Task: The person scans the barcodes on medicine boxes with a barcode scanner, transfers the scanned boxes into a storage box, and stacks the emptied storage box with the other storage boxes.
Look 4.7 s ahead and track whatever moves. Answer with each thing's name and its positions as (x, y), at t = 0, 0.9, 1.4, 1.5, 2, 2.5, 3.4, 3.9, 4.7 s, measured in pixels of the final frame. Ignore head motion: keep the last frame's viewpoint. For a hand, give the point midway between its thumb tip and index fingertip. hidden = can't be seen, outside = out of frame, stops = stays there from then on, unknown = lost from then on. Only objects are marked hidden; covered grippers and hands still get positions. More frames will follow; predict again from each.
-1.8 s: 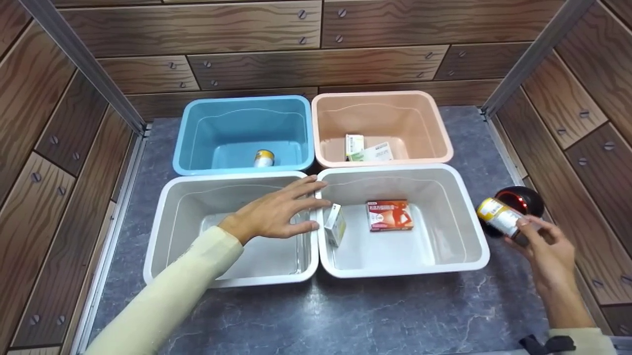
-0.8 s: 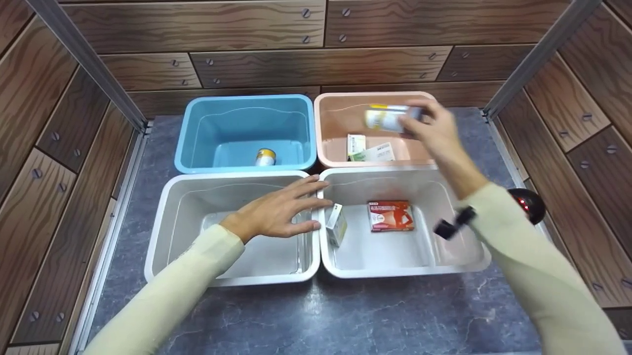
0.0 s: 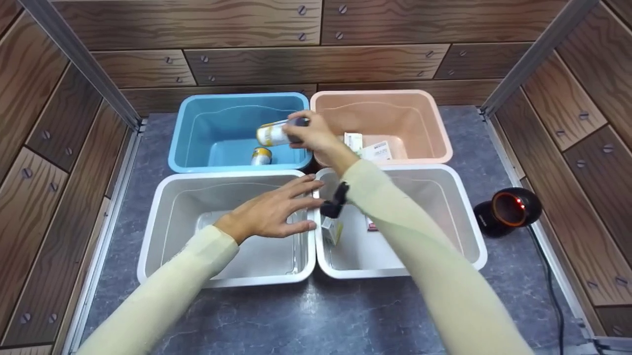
white and yellow medicine bottle with dark cap: (279, 133) (280, 150) stops
white and yellow medicine box: (332, 230) (332, 230) (332, 230) (332, 230) (332, 230) (342, 227) (426, 195) (501, 194) (490, 227)
right hand: (296, 131) (284, 138) (329, 157) (341, 167) (339, 210) (354, 223) (443, 193) (511, 196) (498, 232)

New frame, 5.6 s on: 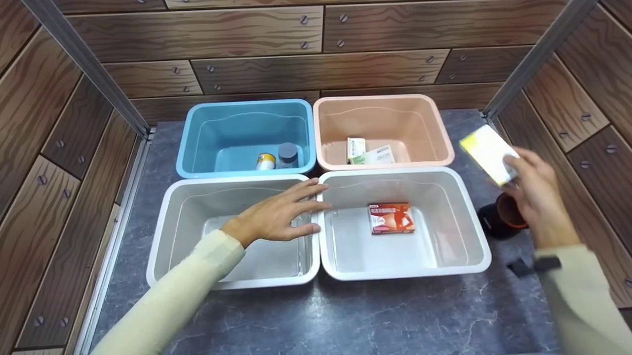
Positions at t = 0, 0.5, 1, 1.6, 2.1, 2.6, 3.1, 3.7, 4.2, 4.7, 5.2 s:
white and yellow medicine box: (490, 155) (410, 128) (372, 135) (356, 145) stops
red medicine box: (391, 218) (391, 218) (391, 218) (391, 218) (391, 218) (389, 217) (393, 229) (394, 254) (393, 253) (375, 213) (388, 207)
right hand: (506, 159) (425, 129) (390, 132) (399, 149) (386, 204) (395, 218) (403, 229) (404, 247) (405, 248) (387, 216) (409, 207)

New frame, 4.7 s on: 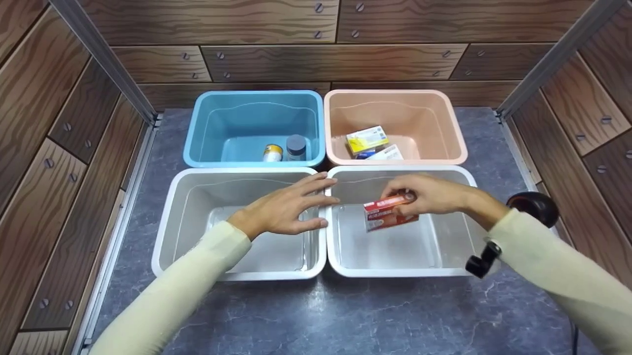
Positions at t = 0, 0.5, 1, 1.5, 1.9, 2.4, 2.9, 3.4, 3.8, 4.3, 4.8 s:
red medicine box: (390, 212) (402, 206) (465, 184) (529, 186) (513, 211) (504, 217) (518, 193) (495, 136) (443, 114) (416, 124) (401, 138)
right hand: (396, 214) (419, 206) (481, 176) (546, 188) (526, 213) (512, 222) (540, 194) (513, 134) (461, 109) (432, 120) (422, 124)

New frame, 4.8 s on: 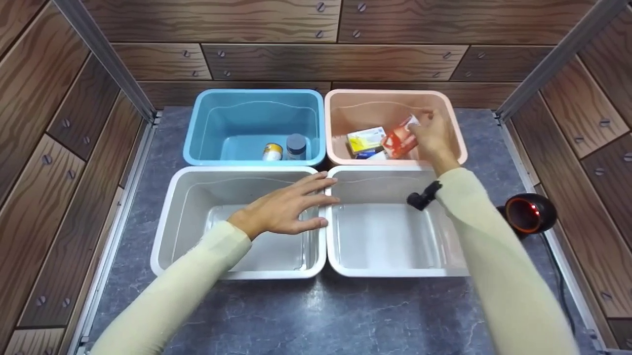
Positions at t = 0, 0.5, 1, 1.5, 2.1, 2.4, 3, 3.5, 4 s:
white plastic storage box: (411, 220) (411, 220) (411, 220) (411, 220) (411, 220) (411, 221) (418, 219) (435, 201) (428, 171)
left hand: (341, 216) (342, 216) (341, 216) (342, 216) (342, 190) (344, 181) (350, 175) (358, 150) (341, 112)
right hand: (422, 124) (464, 139) (479, 180) (486, 217) (489, 231) (490, 235) (501, 231) (534, 216) (548, 193)

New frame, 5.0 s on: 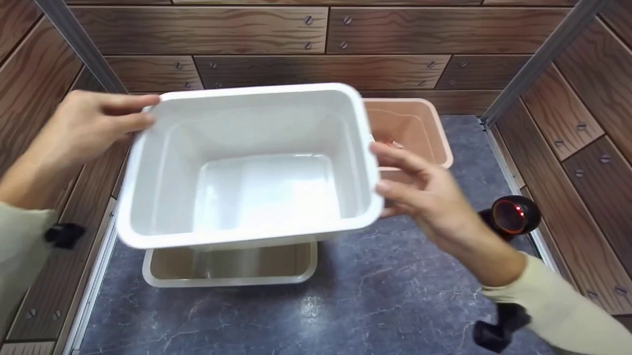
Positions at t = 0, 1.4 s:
white plastic storage box: (253, 166) (227, 223)
left hand: (176, 117) (173, 179)
right hand: (381, 174) (318, 234)

